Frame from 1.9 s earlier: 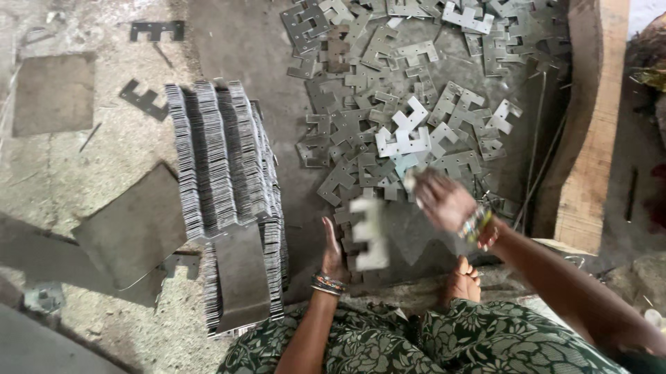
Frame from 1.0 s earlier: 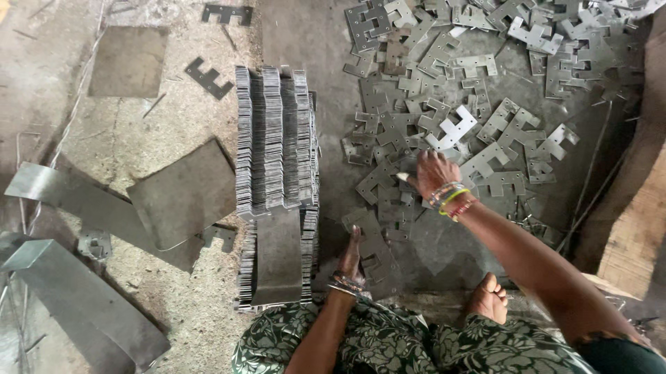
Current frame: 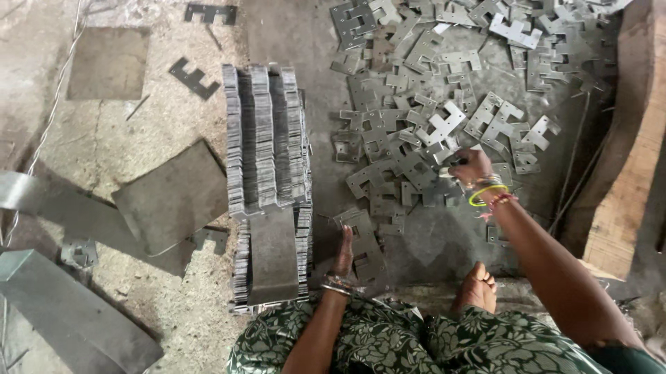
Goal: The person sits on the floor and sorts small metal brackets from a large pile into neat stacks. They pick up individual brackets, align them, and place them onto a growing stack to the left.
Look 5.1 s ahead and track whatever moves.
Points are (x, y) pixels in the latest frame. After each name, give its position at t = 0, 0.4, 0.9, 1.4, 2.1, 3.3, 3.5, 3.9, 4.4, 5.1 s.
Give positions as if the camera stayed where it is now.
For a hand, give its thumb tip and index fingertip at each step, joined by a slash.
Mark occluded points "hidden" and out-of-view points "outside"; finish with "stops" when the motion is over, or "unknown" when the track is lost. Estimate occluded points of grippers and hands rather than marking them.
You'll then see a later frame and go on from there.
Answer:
bunch of E-shaped metal brackets: (362, 245) (367, 245) (367, 243) (368, 246) (375, 245) (374, 253) (379, 261) (389, 247) (385, 239) (381, 239)
left hand: (342, 225)/(358, 221) (352, 230)/(356, 223) (351, 230)/(369, 228) (353, 233)/(361, 231) (358, 229)/(367, 226) (354, 227)/(378, 223) (367, 227)/(381, 227) (373, 215)/(391, 222) (370, 220)/(382, 214) (361, 208)/(383, 213)
right hand: (441, 166)/(446, 152) (384, 167)/(402, 145) (388, 187)/(386, 162) (418, 192)/(411, 181) (426, 194)/(417, 171) (422, 193)/(409, 184) (479, 165)/(457, 146) (460, 188)/(454, 176) (447, 149)/(439, 131) (439, 172)/(427, 146)

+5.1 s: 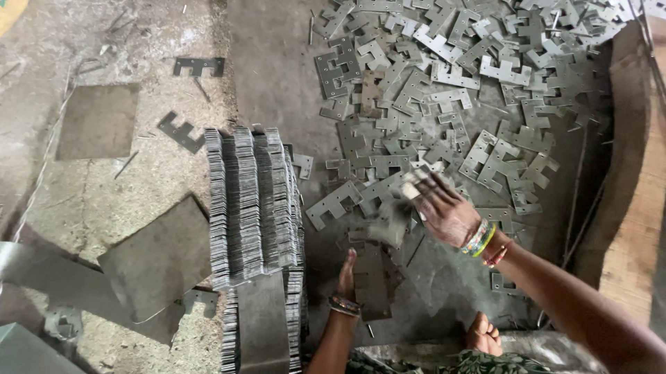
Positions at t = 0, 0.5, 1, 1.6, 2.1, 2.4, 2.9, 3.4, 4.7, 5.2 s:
bunch of E-shaped metal brackets: (374, 278) (385, 274) (319, 273) (258, 288) (261, 277) (269, 267) (271, 265) (268, 266) (258, 300) (258, 300)
bunch of E-shaped metal brackets: hidden hidden hidden hidden hidden hidden hidden hidden (329, 204) (372, 209)
left hand: (351, 246)/(375, 250) (371, 257)/(382, 253) (342, 252)/(340, 234) (269, 288)/(174, 256) (280, 265)/(208, 229) (282, 264)/(219, 221) (248, 207)/(219, 198) (225, 222)/(232, 206) (340, 188)/(331, 178) (363, 209)/(361, 207)
right hand: (427, 211)/(412, 187) (445, 218)/(441, 201) (374, 271)/(372, 224) (311, 243)/(309, 212) (297, 255)/(315, 195) (302, 256)/(325, 203) (289, 258)/(321, 196) (284, 260)/(314, 203) (429, 209)/(417, 177) (449, 203)/(439, 193)

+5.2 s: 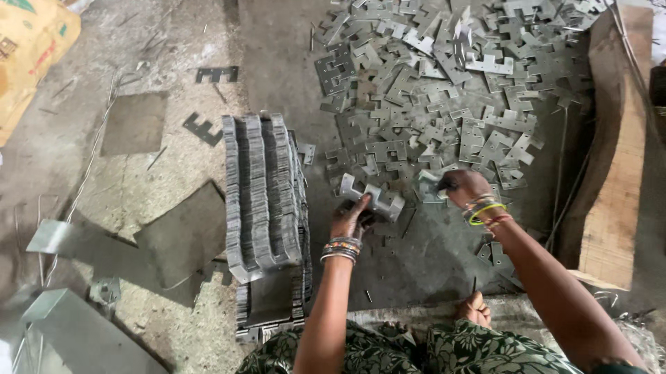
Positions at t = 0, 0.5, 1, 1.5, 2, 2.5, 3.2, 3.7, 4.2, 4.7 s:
bunch of E-shaped metal brackets: (371, 197) (394, 227) (390, 219) (392, 238) (389, 251) (391, 246) (369, 234) (362, 244) (363, 236) (360, 232)
left hand: (363, 196)/(362, 198) (362, 211)/(397, 216) (395, 220)/(386, 205) (396, 230)/(392, 223) (384, 237)/(389, 231) (390, 232)/(400, 234) (330, 225)/(339, 219) (322, 231)/(331, 222) (355, 220)/(354, 212) (371, 217)/(353, 212)
right hand: (444, 189)/(435, 181) (439, 203)/(434, 174) (449, 191)/(448, 168) (455, 206)/(445, 184) (447, 223)/(445, 196) (438, 214)/(430, 197) (449, 205)/(433, 179) (394, 228)/(402, 220) (395, 239)/(395, 213) (411, 226)/(409, 203)

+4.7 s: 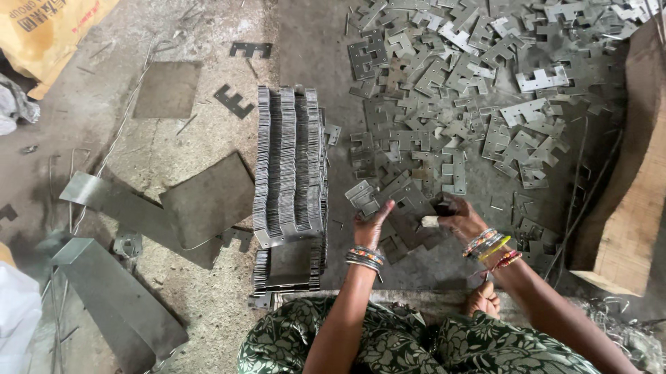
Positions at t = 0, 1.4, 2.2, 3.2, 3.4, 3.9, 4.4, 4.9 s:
bunch of E-shaped metal brackets: (377, 218) (379, 240) (376, 241) (376, 246) (374, 251) (372, 253) (383, 254) (416, 237)
E-shaped metal bracket: hidden (456, 247) (456, 247) (451, 236) (446, 232) hidden hidden hidden
left hand: (390, 205)/(371, 199) (367, 223)/(374, 222) (360, 221)/(369, 219) (371, 228)/(373, 227) (365, 231)/(371, 227) (355, 229)/(366, 225) (371, 230)/(382, 229) (421, 235)/(417, 224)
right hand: (429, 217)/(429, 195) (438, 183)/(445, 169) (411, 209)/(390, 194) (452, 240)/(465, 211) (446, 241)/(465, 205) (416, 229)/(385, 213) (428, 242)/(414, 232) (430, 244)/(434, 215)

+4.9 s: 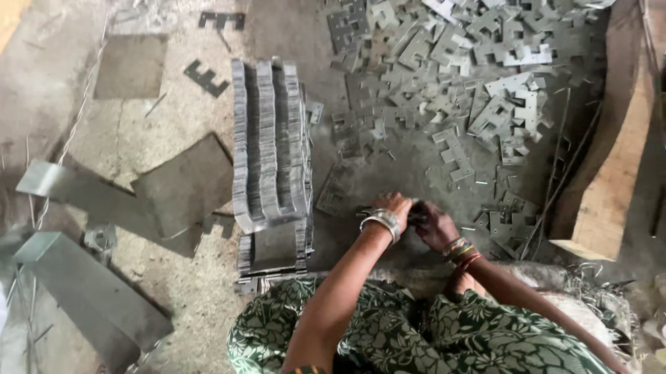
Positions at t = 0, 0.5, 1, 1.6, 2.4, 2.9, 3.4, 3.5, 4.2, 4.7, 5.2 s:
bunch of E-shaped metal brackets: (401, 214) (390, 215) (357, 189) (261, 217) (273, 226) stops
long thin metal tongs: (561, 161) (561, 161) hidden hidden hidden (559, 168) (588, 194) (570, 206) (561, 298) (571, 214) (568, 109)
left hand: (405, 213)/(401, 202) (372, 185)/(374, 184) (270, 225)/(249, 214) (277, 209)/(255, 194) (259, 219)/(213, 195) (351, 251)/(351, 241) (339, 246)/(337, 237) (342, 246)/(341, 238) (359, 238)/(356, 229) (355, 236)/(350, 228) (347, 247)/(344, 240)
right hand: (414, 221)/(419, 192) (399, 224)/(400, 193) (376, 198)/(379, 171) (317, 207)/(302, 174) (431, 178)/(464, 168) (496, 206)/(518, 214) (549, 254)/(569, 235) (528, 266)/(546, 247) outside (592, 269)/(590, 262) (565, 147)/(574, 145)

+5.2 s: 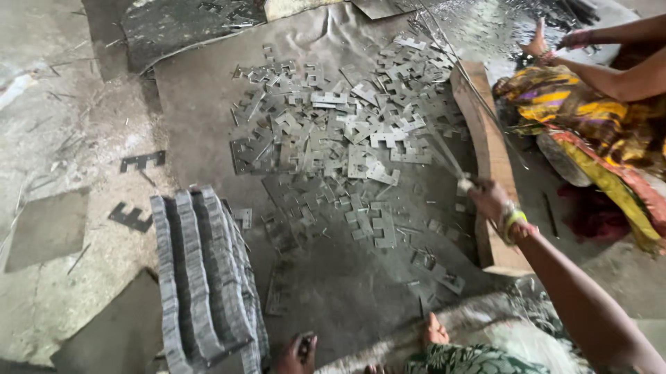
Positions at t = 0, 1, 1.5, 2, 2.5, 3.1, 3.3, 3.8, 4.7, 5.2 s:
long thin metal tongs: (445, 156) (367, 171) (356, 154) (324, 178) (375, 206) (377, 222) (394, 228) (409, 232) (429, 188) (444, 196)
dark E-shaped metal bracket: (279, 288) (279, 288) (279, 288) (279, 288) (279, 288) (279, 288) (279, 288) (296, 289) (371, 293) (328, 310)
left hand: (317, 335)/(313, 329) (322, 330)/(320, 325) (325, 326)/(323, 324) (325, 326)/(322, 325) (326, 319)/(323, 318) (321, 319)/(319, 318) (327, 315)/(322, 313) (352, 301)/(305, 286) (326, 272)/(313, 249) (342, 321)/(323, 320)
right hand: (459, 183)/(467, 178) (405, 235)/(400, 214) (379, 201)/(378, 183) (347, 199)/(347, 180) (431, 250)/(430, 230) (457, 256)/(449, 232) (456, 259)/(450, 237) (465, 251)/(463, 240) (438, 251)/(448, 220) (350, 264)/(338, 236)

